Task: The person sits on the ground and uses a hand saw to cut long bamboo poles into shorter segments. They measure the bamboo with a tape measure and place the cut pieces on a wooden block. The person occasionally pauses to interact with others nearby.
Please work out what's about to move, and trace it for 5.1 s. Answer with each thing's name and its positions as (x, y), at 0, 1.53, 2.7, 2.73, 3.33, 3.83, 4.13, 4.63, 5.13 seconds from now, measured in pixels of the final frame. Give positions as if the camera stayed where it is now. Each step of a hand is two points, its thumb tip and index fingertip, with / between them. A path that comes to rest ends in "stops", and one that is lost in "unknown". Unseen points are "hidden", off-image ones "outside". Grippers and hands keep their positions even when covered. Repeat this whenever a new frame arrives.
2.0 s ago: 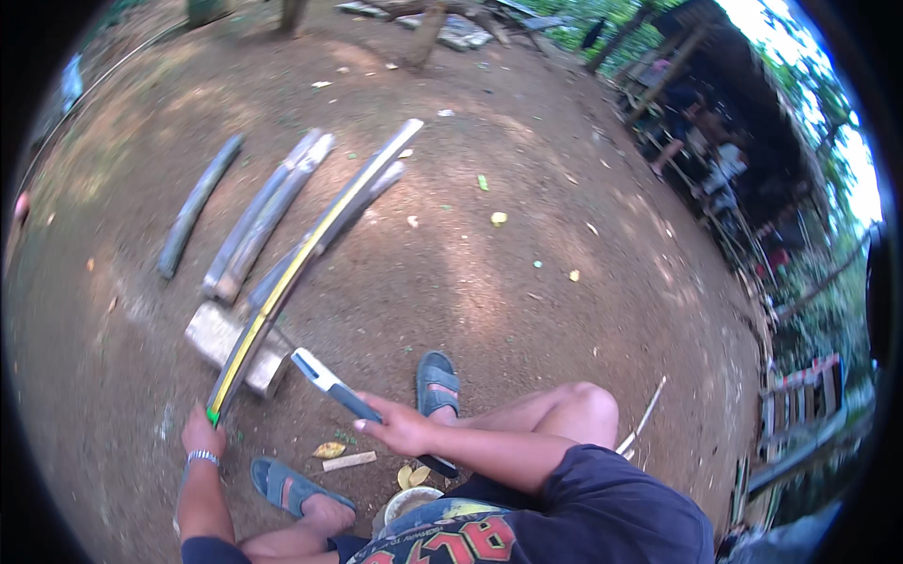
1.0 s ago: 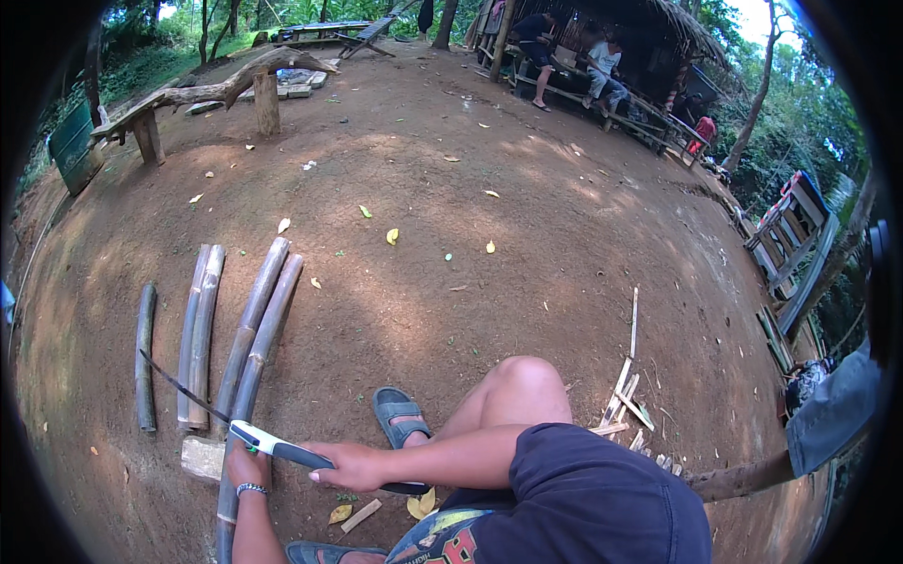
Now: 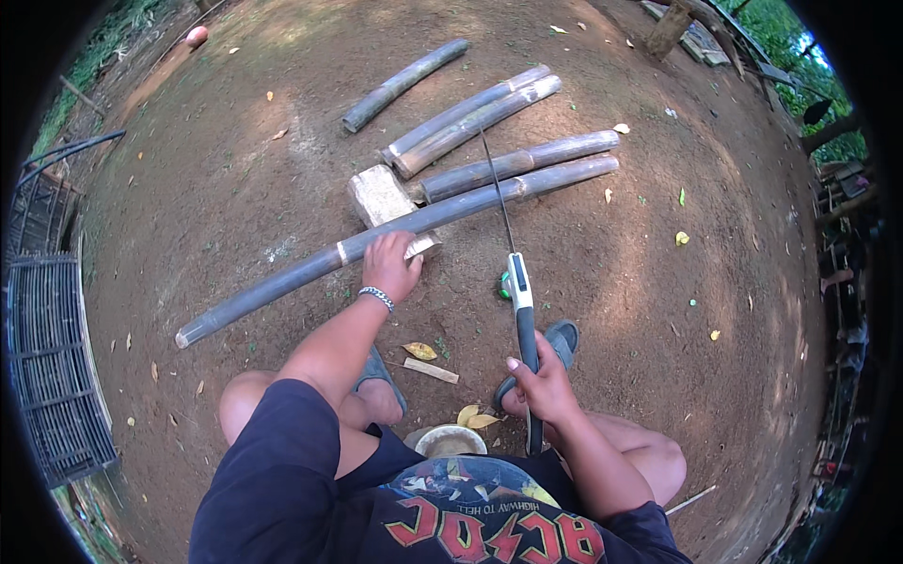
hand saw with grey and white handle: (519, 282) (581, 269) (590, 180) (585, 178) (525, 163) (530, 217) (488, 257) (473, 295) (459, 296)
long bamboo pole: (405, 226) (295, 20) (382, 239) (383, 238) (385, 231) (372, 210) (357, 228) (368, 224) (369, 219)
left hand: (418, 261)/(409, 234) (350, 14)/(319, 25) (455, 198)/(444, 213) (456, 197)/(446, 212) (460, 188)/(478, 206) (359, 264)/(351, 231) (374, 260)/(367, 231) (374, 262)/(368, 233) (394, 249)/(371, 236)
right hand: (508, 363)/(523, 327) (530, 327)/(548, 314) (549, 249)/(564, 237) (547, 246)/(561, 235) (509, 225)/(519, 215) (507, 275)/(517, 266) (482, 314)/(491, 300) (470, 353)/(481, 341) (462, 352)/(472, 336)

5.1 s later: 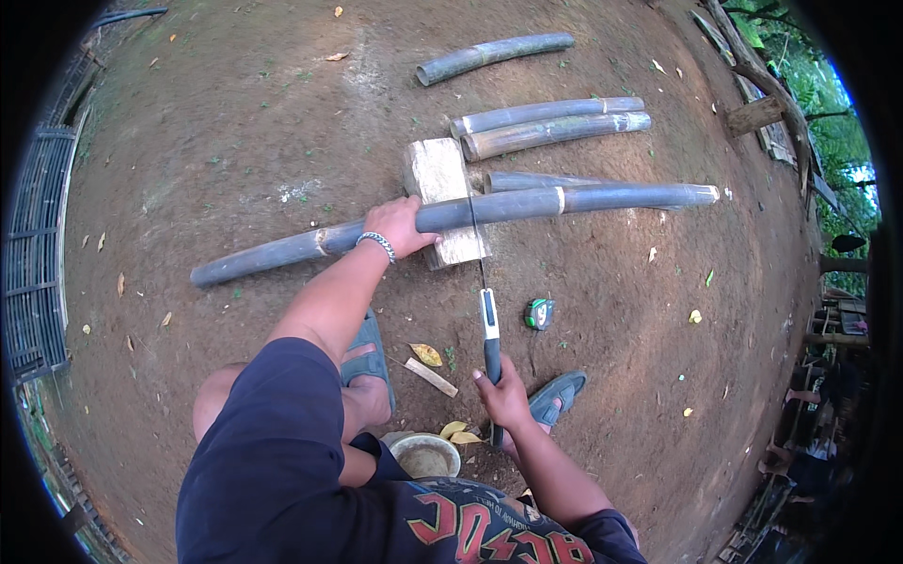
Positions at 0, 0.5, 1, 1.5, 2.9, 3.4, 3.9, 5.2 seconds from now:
hand saw with grey and white handle: (488, 313) (497, 311) (489, 309) (483, 305) (472, 283) (472, 286) (502, 310) (498, 333)
long bamboo pole: (446, 216) (463, 210) (463, 207) (459, 201) (448, 181) (437, 193) (442, 207) (446, 205)
left hand: (437, 239)/(413, 212) (450, 235)/(431, 202) (458, 208)/(432, 201) (459, 201)/(432, 193) (428, 179)/(411, 177) (432, 187)/(408, 182) (447, 204)/(424, 200) (458, 202)/(431, 199)
right hand: (475, 375)/(487, 358) (480, 373)/(492, 358) (477, 366)/(494, 350) (475, 362)/(490, 344) (461, 345)/(471, 339) (466, 358)/(475, 347) (495, 370)/(500, 365) (504, 393)/(510, 383)

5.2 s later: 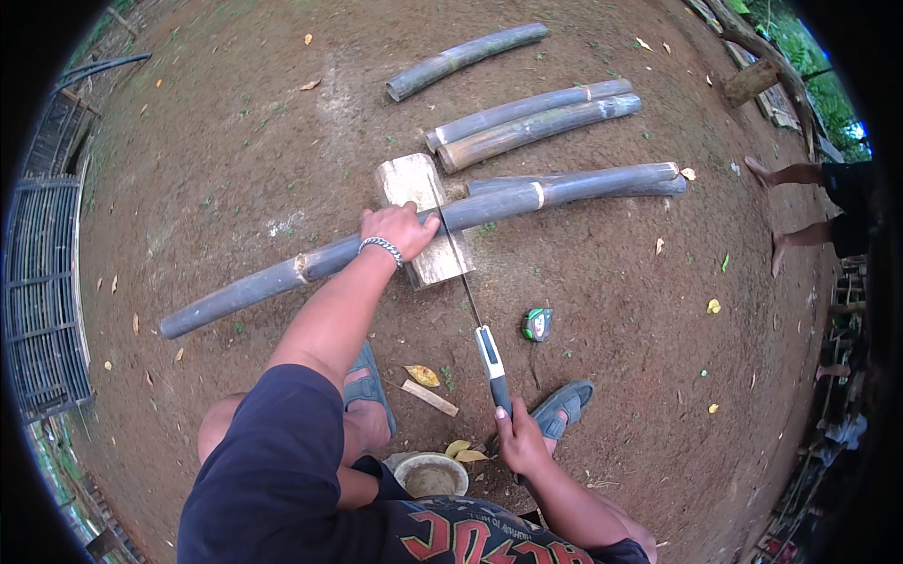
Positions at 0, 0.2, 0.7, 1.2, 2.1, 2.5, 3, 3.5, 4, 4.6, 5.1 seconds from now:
hand saw with grey and white handle: (488, 350) (488, 341) (485, 329) (485, 310) (495, 325) (498, 338) (487, 311) (498, 332) (486, 316) (481, 289) (498, 333)
left hand: (432, 219)/(407, 219) (433, 218)/(409, 219) (436, 218)/(411, 221) (437, 218)/(412, 220) (437, 217)/(411, 223) (439, 217)/(413, 221) (435, 225)/(411, 214) (427, 248)/(407, 219) stops
right hand: (497, 412)/(505, 400) (499, 402)/(507, 392) (493, 387)/(500, 384) (494, 370)/(502, 369) (502, 386)/(510, 387) (504, 394)/(512, 392) (494, 374)/(503, 374) (502, 393)/(511, 390) (490, 378)/(502, 377) (487, 352)/(498, 356) (500, 394)/(511, 392)

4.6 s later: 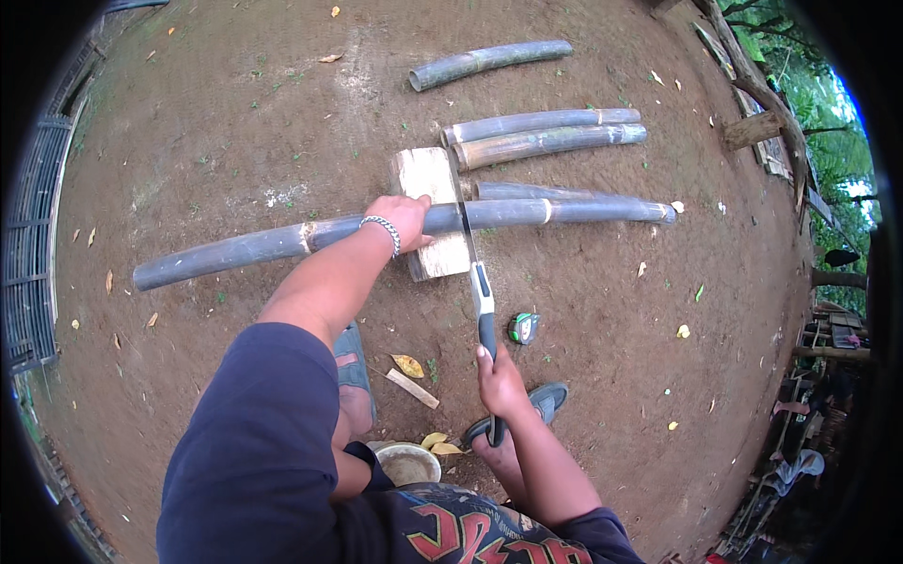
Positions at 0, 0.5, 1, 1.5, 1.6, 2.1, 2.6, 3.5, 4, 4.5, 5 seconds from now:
hand saw with grey and white handle: (481, 288) (492, 332) (488, 312) (490, 324) (496, 342) (502, 299) (493, 279) (481, 299) (495, 342) (503, 347) (486, 292)
right hand: (481, 348)/(489, 353) (491, 391)/(498, 389) (486, 371)/(496, 372) (491, 385)/(501, 388) (494, 400)/(504, 400) (497, 362)/(500, 367) (490, 342)/(493, 345) (481, 362)/(492, 365) (494, 398)/(503, 395) (500, 403)/(510, 398) (487, 350)/(496, 354)

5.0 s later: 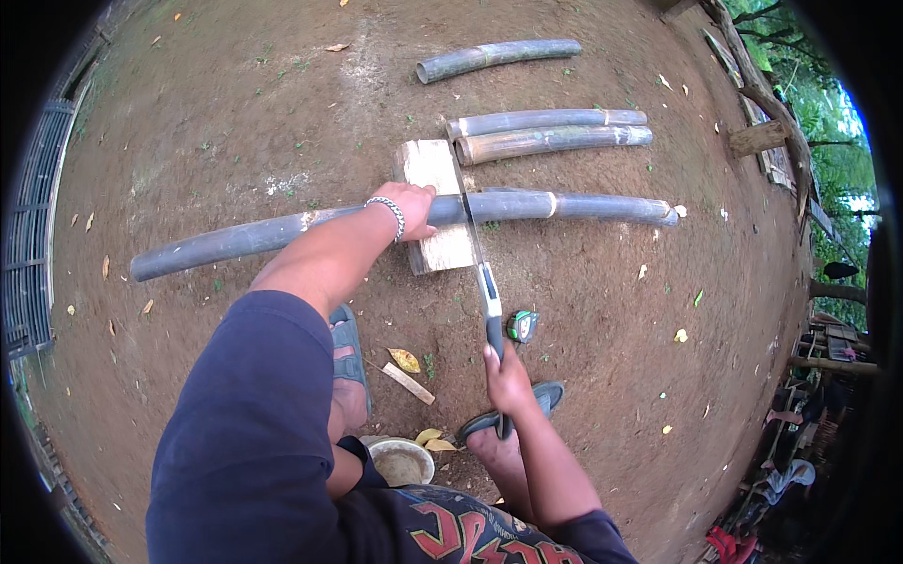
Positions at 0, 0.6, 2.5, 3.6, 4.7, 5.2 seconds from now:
hand saw with grey and white handle: (488, 289) (480, 297) (483, 264) (484, 268) (478, 251) (471, 275)
long bamboo pole: (430, 211) (423, 212) (437, 212) (439, 217) (441, 220) (435, 241)
left hand: (432, 231)/(421, 199) (425, 232)/(412, 202) (433, 232)/(421, 203) (436, 242)/(422, 214) (437, 241)/(422, 216) (427, 258)/(418, 231)
right hand: (487, 348)/(495, 351) (479, 358)/(490, 361) (483, 336)/(491, 340) (485, 346)/(492, 350) (481, 322)/(490, 324) (475, 332)/(482, 340)

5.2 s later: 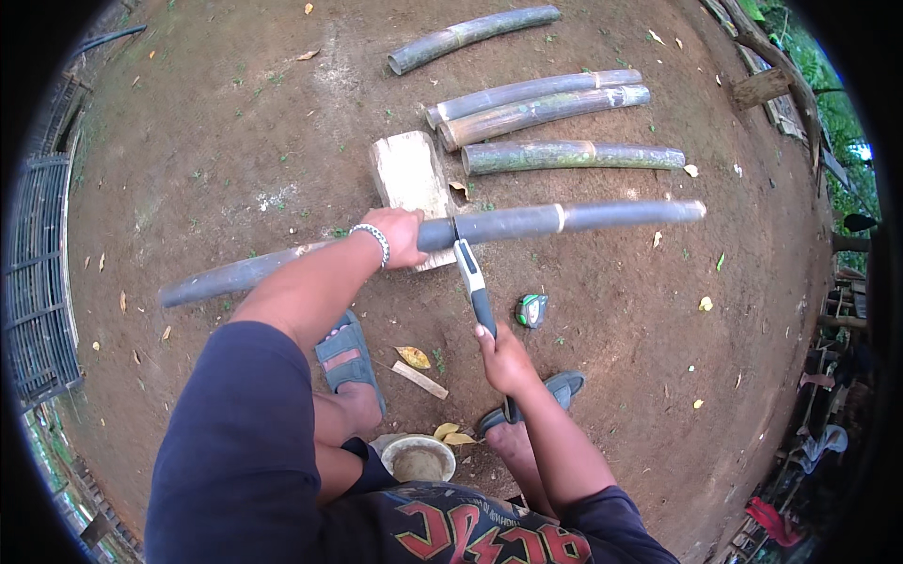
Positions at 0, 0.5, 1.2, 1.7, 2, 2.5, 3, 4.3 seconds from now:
hand saw with grey and white handle: (468, 265) (433, 215) (448, 236) (451, 236) (454, 239) (472, 278) (488, 301) (462, 214)
long bamboo pole: (427, 234) (395, 194) (397, 196) (402, 190) (403, 188) (395, 168) (411, 179) (418, 177)
left hand: (420, 254)/(409, 226) (392, 217)/(379, 189) (392, 220)/(381, 198) (390, 211)/(384, 190) (389, 213)/(380, 193) (383, 194)/(374, 173) (399, 205)/(390, 181) (405, 206)/(393, 182)
right hand: (478, 324)/(488, 331) (443, 275)/(456, 280) (456, 298)/(468, 301) (459, 309)/(473, 312) (464, 311)/(478, 313) (477, 340)/(488, 344) (487, 339)/(500, 340) (470, 289)/(481, 298)

